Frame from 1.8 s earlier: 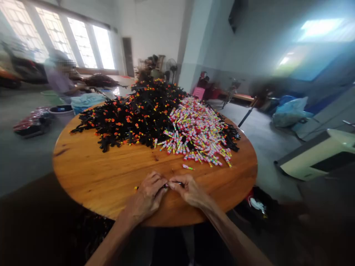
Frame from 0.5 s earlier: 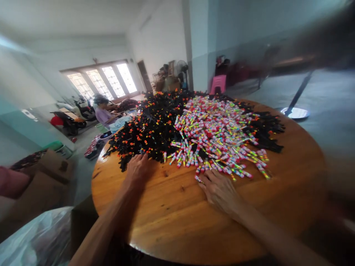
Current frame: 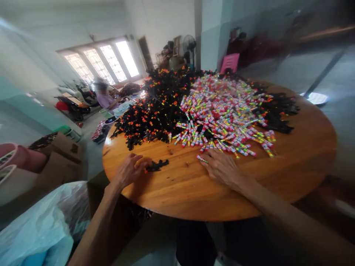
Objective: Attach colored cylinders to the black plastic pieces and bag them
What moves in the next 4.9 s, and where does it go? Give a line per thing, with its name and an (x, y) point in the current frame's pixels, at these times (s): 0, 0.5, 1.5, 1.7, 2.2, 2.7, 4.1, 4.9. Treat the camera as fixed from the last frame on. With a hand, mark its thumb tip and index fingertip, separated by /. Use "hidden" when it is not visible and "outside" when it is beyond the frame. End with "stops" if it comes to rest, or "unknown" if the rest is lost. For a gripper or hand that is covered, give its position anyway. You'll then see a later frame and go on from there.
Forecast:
black plastic toy gun: (157, 166) (172, 164) (182, 167) (183, 168) (179, 172) hidden hidden hidden
colored cylinder: (202, 159) (191, 161) (188, 163) (188, 164) (186, 171) hidden hidden hidden
black plastic toy gun: hidden hidden hidden hidden hidden hidden (167, 148) (175, 153)
colored cylinder: (170, 137) (170, 137) (170, 137) (170, 137) (170, 137) hidden (181, 147) (179, 150)
left hand: (149, 164)/(148, 163) (172, 166)/(174, 164) (183, 170)/(186, 169) (184, 170)/(187, 170) (181, 171)/(184, 170) (125, 172)/(124, 165) (173, 150)/(170, 151) (176, 155)/(173, 155)
right hand: (203, 159)/(201, 159) (192, 162)/(191, 166) (190, 164)/(186, 166) (190, 165)/(186, 166) (188, 169)/(188, 176) (170, 141)/(171, 141) (182, 148)/(181, 153) (180, 150)/(183, 156)

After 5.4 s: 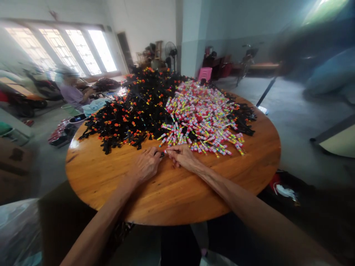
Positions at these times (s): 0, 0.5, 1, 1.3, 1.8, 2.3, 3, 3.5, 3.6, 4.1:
black plastic toy gun: (161, 154) (162, 157) (163, 158) (165, 161) (160, 164) hidden hidden hidden hidden hidden
colored cylinder: (166, 151) (167, 154) (168, 154) (170, 158) (166, 164) hidden hidden hidden hidden hidden
black plastic toy gun: hidden hidden hidden hidden hidden hidden (128, 148) (164, 163) stops
colored cylinder: hidden hidden hidden hidden hidden hidden (170, 164) (177, 162) (176, 162) (178, 158)
left hand: (160, 158)/(160, 159) (160, 161)/(161, 165) (162, 161)/(164, 161) (163, 164)/(170, 157) (162, 164)/(170, 163) (87, 193)/(87, 188) (128, 151)/(129, 151) (164, 164)/(168, 159) (164, 164)/(166, 159) (163, 162)/(163, 163)
right hand: (167, 152)/(170, 157) (168, 154)/(167, 156) (171, 154)/(172, 160) (172, 156)/(179, 163) (168, 162)/(176, 169) (164, 146)/(162, 147) (175, 175)/(168, 168) (179, 165)/(178, 163) (178, 164)/(178, 164) (180, 160)/(175, 162)

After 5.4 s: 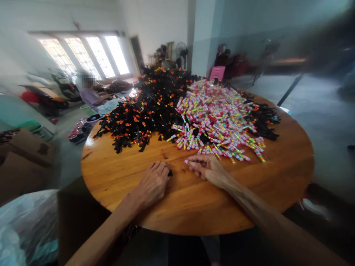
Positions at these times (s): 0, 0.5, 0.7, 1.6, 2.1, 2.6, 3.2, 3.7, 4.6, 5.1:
black plastic toy gun: (169, 173) (178, 169) (178, 170) (179, 172) (180, 174) (146, 184) hidden hidden hidden hidden
colored cylinder: (187, 162) (183, 164) (183, 164) (184, 166) (184, 169) (157, 174) hidden hidden hidden hidden
black plastic toy gun: (144, 144) (144, 144) (144, 144) (144, 144) (144, 144) (144, 144) (139, 148) (152, 165) (157, 159) (169, 159)
left hand: (167, 174)/(169, 174) (179, 174)/(180, 171) (179, 175)/(180, 173) (180, 176)/(181, 175) (181, 177)/(181, 178) (148, 187)/(152, 183) (141, 151)/(136, 153) (138, 164)/(143, 163) (160, 158)/(160, 155) (171, 162)/(173, 158)
right hand: (187, 162)/(183, 163) (185, 165)/(181, 167) (185, 165)/(181, 167) (185, 166)/(185, 171) (186, 169)/(186, 175) (181, 159)/(182, 165) (175, 167)/(169, 165) (183, 169)/(176, 166) (179, 158)/(180, 164) (181, 158)/(179, 160)

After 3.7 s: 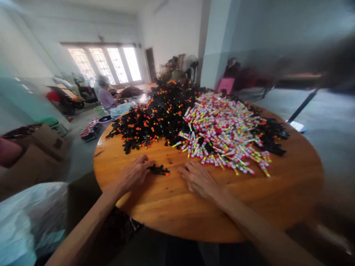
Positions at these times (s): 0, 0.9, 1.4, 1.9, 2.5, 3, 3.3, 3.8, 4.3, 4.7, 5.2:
black plastic toy gun: (159, 171) (165, 165) (176, 166) (177, 170) (177, 171) (175, 175) (118, 194) hidden hidden hidden hidden
colored cylinder: hidden (184, 167) (184, 166) (186, 167) (185, 169) (185, 174) (130, 178) hidden hidden hidden hidden
black plastic toy gun: hidden hidden hidden hidden hidden hidden hidden hidden (144, 155) (167, 168) (171, 171)
colored cylinder: hidden hidden hidden hidden hidden hidden hidden hidden (179, 165) (180, 170) (181, 176)
left hand: (147, 168)/(151, 167) (167, 164)/(167, 161) (177, 169)/(179, 166) (178, 172)/(179, 169) (178, 174)/(180, 171) (180, 177)/(182, 176) (124, 194)/(127, 193) (118, 158)/(127, 150) (144, 157)/(144, 158) (171, 169)/(173, 167) (173, 172)/(176, 169)
right hand: (188, 178)/(181, 174) (185, 166)/(185, 172) (187, 166)/(185, 168) (188, 166)/(191, 174) (187, 168)/(191, 174) (186, 172)/(192, 180) (188, 162)/(186, 163) (190, 160)/(187, 162) (180, 168)/(175, 169) (185, 173)/(182, 175) (180, 177)/(183, 176)

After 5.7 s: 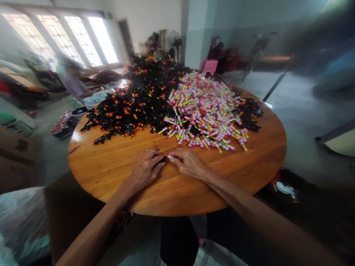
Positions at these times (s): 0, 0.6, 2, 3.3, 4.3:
colored cylinder: (171, 157) (171, 159) (171, 159) (169, 165) hidden
left hand: (163, 163)/(166, 159) (164, 165)/(168, 161) (165, 165)/(169, 164) (166, 169)/(168, 168) (100, 143)/(103, 141)
right hand: (172, 158)/(170, 162) (172, 161)/(169, 165) (171, 162)/(168, 162) (172, 168)/(168, 169) (181, 160)/(170, 160)

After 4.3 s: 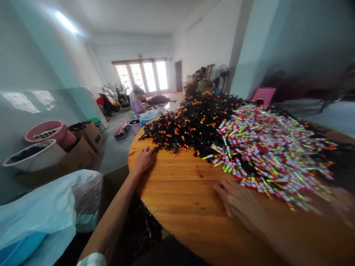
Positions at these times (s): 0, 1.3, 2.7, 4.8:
black plastic toy gun: hidden (196, 180) (215, 191) hidden
black plastic toy gun: (165, 152) (165, 152) (165, 152) (164, 163)
left hand: (154, 152)/(156, 151) (196, 177)/(196, 183) (215, 195)/(218, 193) (161, 165)/(160, 162)
right hand: (229, 196)/(214, 190) (225, 193)/(220, 191) (226, 190)/(223, 196) unknown

